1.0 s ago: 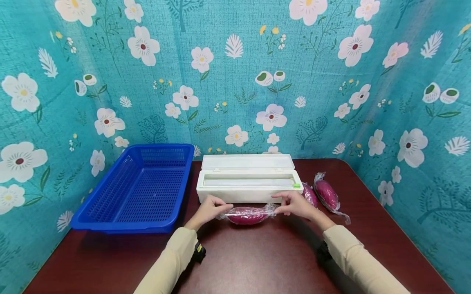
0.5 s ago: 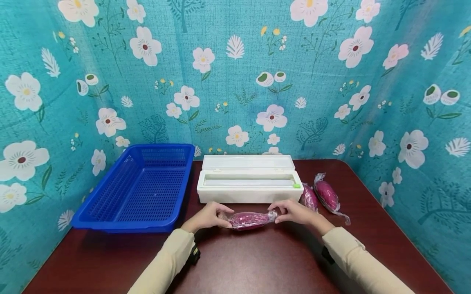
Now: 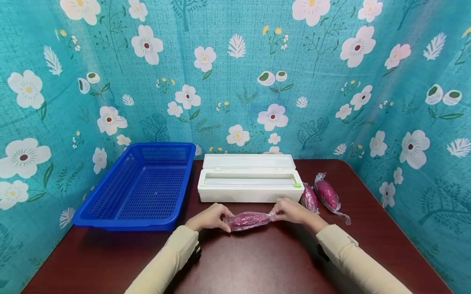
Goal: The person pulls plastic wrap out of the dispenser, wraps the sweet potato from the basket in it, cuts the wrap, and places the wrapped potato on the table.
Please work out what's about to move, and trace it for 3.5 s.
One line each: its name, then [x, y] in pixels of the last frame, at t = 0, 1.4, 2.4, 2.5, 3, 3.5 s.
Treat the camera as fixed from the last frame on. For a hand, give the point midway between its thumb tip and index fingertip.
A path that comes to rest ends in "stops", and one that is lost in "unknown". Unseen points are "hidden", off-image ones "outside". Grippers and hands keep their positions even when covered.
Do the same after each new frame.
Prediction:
plastic-wrapped purple sweet potato: [249, 220] [250, 219] [251, 221] [251, 221] [260, 219] hidden
left hand: [237, 226] [242, 223] [245, 223] [246, 223] [250, 215] unknown
right hand: [275, 220] [267, 213] [268, 223] [267, 224] [276, 224] unknown

